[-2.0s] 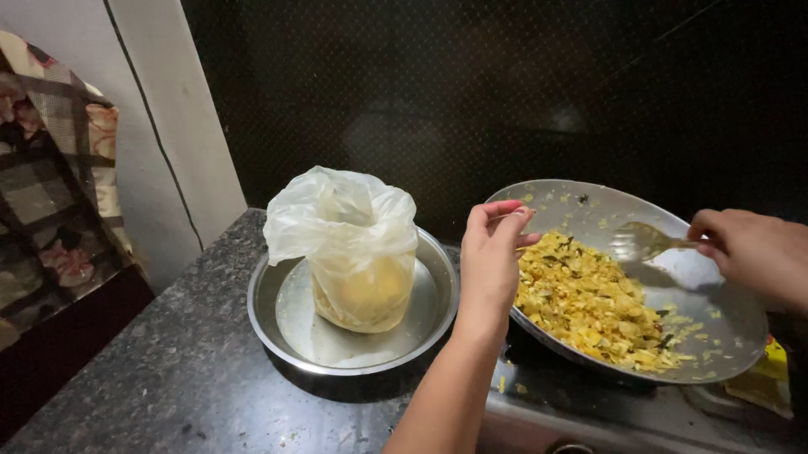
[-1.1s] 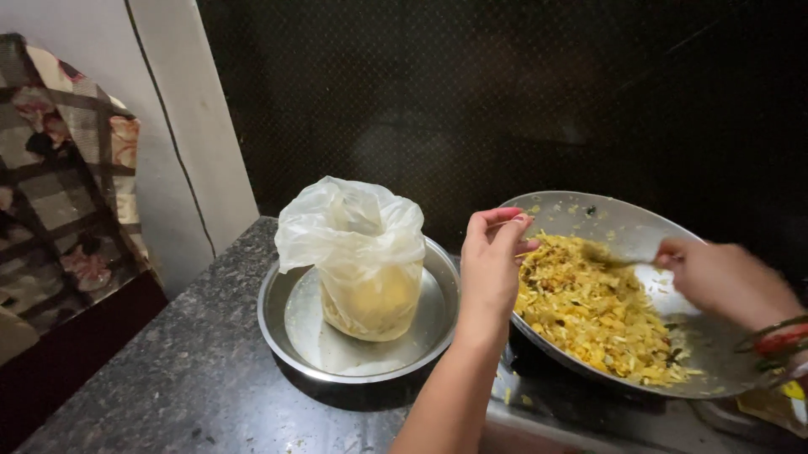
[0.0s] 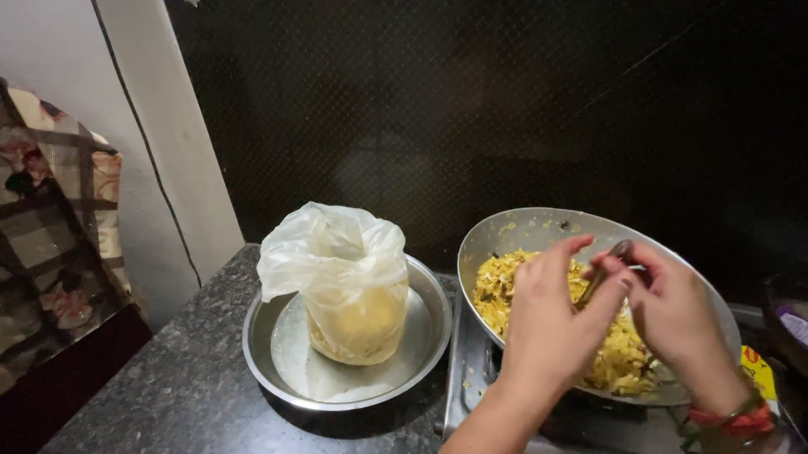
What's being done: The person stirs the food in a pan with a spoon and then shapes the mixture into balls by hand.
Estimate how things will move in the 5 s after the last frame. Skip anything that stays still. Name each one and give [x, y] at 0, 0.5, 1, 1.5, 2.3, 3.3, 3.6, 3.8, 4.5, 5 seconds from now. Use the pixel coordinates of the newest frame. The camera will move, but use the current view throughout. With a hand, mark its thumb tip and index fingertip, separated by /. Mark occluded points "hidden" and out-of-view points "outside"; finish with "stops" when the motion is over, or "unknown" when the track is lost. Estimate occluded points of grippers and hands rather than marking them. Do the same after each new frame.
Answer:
metal spoon: [595, 282] hidden hidden hidden hidden hidden [606, 267] [639, 259] [600, 276] [592, 270]
left hand: [624, 282]/[583, 240] [661, 308]/[630, 266] [654, 305]/[619, 258] [646, 307]/[616, 262] [641, 302]/[615, 262] [645, 301]/[615, 260] [559, 240]/[552, 224] [549, 246]/[540, 231] [543, 251]/[538, 239] [546, 251]/[543, 239]
right hand: [609, 263]/[596, 261] [591, 307]/[599, 283] [583, 305]/[593, 276] [585, 303]/[595, 283] [582, 306]/[589, 273] [584, 303]/[589, 279] [608, 245]/[623, 248] [635, 236]/[648, 235] [603, 257]/[610, 253] [596, 252]/[597, 251]

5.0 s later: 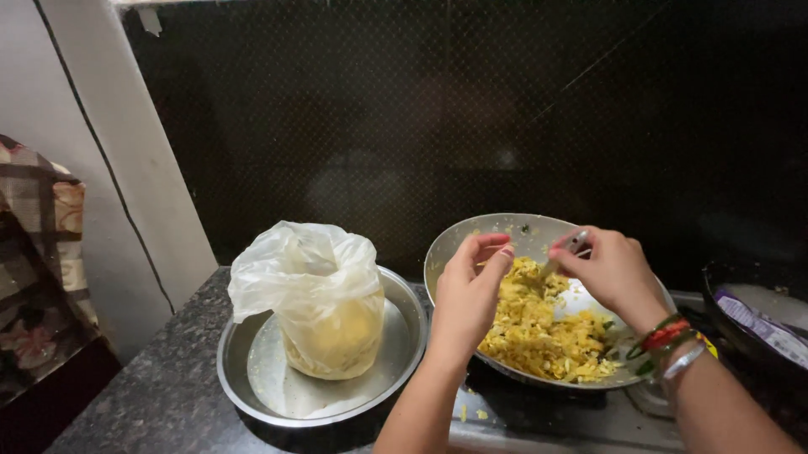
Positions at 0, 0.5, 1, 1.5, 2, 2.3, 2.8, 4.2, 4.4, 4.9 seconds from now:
metal spoon: [553, 266] [578, 269] [548, 267] [593, 252] [536, 271] [568, 264] [539, 265] [574, 278] [622, 258] [549, 280]
right hand: [554, 250]/[557, 248] [581, 250]/[589, 246] [554, 248]/[562, 245] [600, 235]/[606, 233] [548, 250]/[548, 248] [576, 244]/[580, 244] [551, 250]/[546, 248] [577, 255]/[585, 261] [628, 233]/[635, 237] [554, 260]/[559, 261]

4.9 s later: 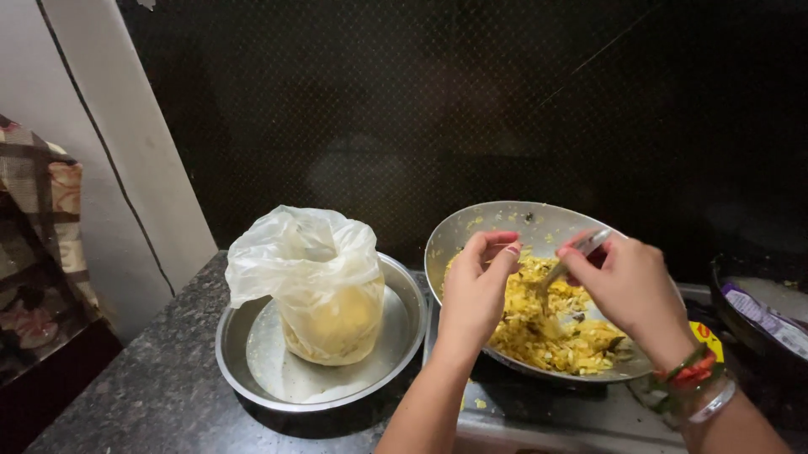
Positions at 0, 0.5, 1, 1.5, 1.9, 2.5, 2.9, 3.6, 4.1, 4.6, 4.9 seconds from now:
metal spoon: [557, 271] [638, 280] [546, 270] [585, 248] [519, 258] [546, 274] [560, 260] [578, 263] [559, 270] [613, 268] [592, 294]
left hand: [513, 247]/[515, 238] [514, 250]/[514, 238] [505, 246]/[506, 239] [496, 243]/[500, 234] [486, 241]/[491, 231] [492, 241]/[494, 232] [491, 245]/[496, 234] [495, 243]/[499, 234] [500, 242]/[506, 234] stops
right hand: [563, 251]/[567, 252] [645, 246]/[662, 256] [552, 255]/[554, 259] [592, 242]/[592, 241] [530, 261]/[519, 256] [555, 275]/[555, 271] [570, 252]/[571, 251] [596, 255]/[591, 257] [576, 257]/[571, 258] [627, 256]/[636, 261] [607, 282]/[605, 288]

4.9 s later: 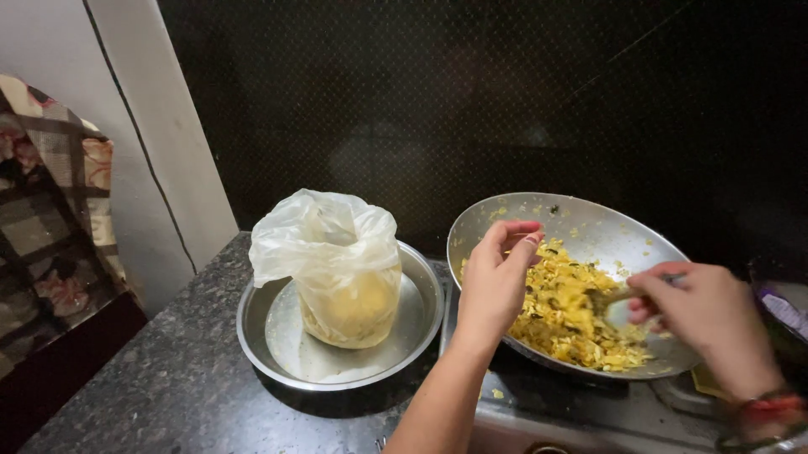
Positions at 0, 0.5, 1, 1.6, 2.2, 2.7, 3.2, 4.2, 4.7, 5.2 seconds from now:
metal spoon: [621, 294] [597, 292] [604, 245] [575, 274] [568, 268] [623, 275] [576, 291] [652, 300] [577, 306] [545, 277]
left hand: [531, 236]/[536, 227] [533, 237]/[536, 227] [502, 225]/[511, 219] [467, 220]/[478, 216] [485, 224]/[494, 216] [491, 224]/[501, 218] [496, 222]/[504, 217] [504, 230]/[512, 222] [500, 229]/[508, 223] [478, 218]/[487, 210]
right hand: [639, 282]/[636, 288] [616, 280]/[608, 283] [623, 244]/[617, 245] [620, 270]/[609, 265] [609, 272]/[592, 262] [673, 286]/[655, 279] [601, 288]/[600, 294] [672, 311]/[683, 302] [590, 307]/[583, 308] [584, 285]/[572, 289]

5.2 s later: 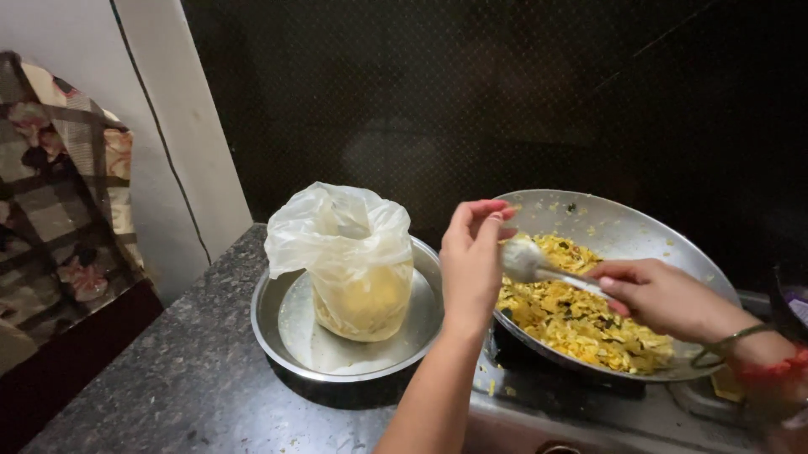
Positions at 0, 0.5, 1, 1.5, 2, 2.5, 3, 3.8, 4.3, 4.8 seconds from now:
metal spoon: [558, 275] [565, 321] [587, 281] [596, 282] [584, 235] [580, 283] [676, 286] [563, 300] [599, 288] [651, 259]
right hand: [598, 284]/[586, 289] [612, 325]/[590, 318] [610, 295]/[599, 279] [629, 294]/[619, 288] [632, 249]/[603, 240] [640, 273]/[608, 271] [704, 298]/[702, 281] [599, 302]/[591, 307] [628, 293]/[622, 287] [696, 281]/[673, 264]

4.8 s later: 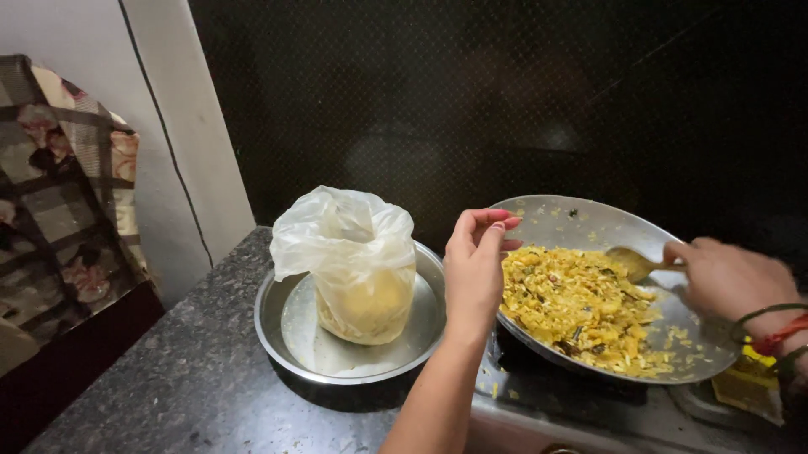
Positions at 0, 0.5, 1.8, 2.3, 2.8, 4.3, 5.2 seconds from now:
metal spoon: [651, 266] [576, 297] [548, 256] [601, 263] [545, 258] [634, 286] [568, 304]
right hand: [696, 288]/[673, 271] [614, 303]/[611, 310] [604, 262]/[557, 254] [672, 267]/[637, 258] [602, 263]/[558, 253] [683, 290]/[658, 286] [609, 303]/[587, 302]

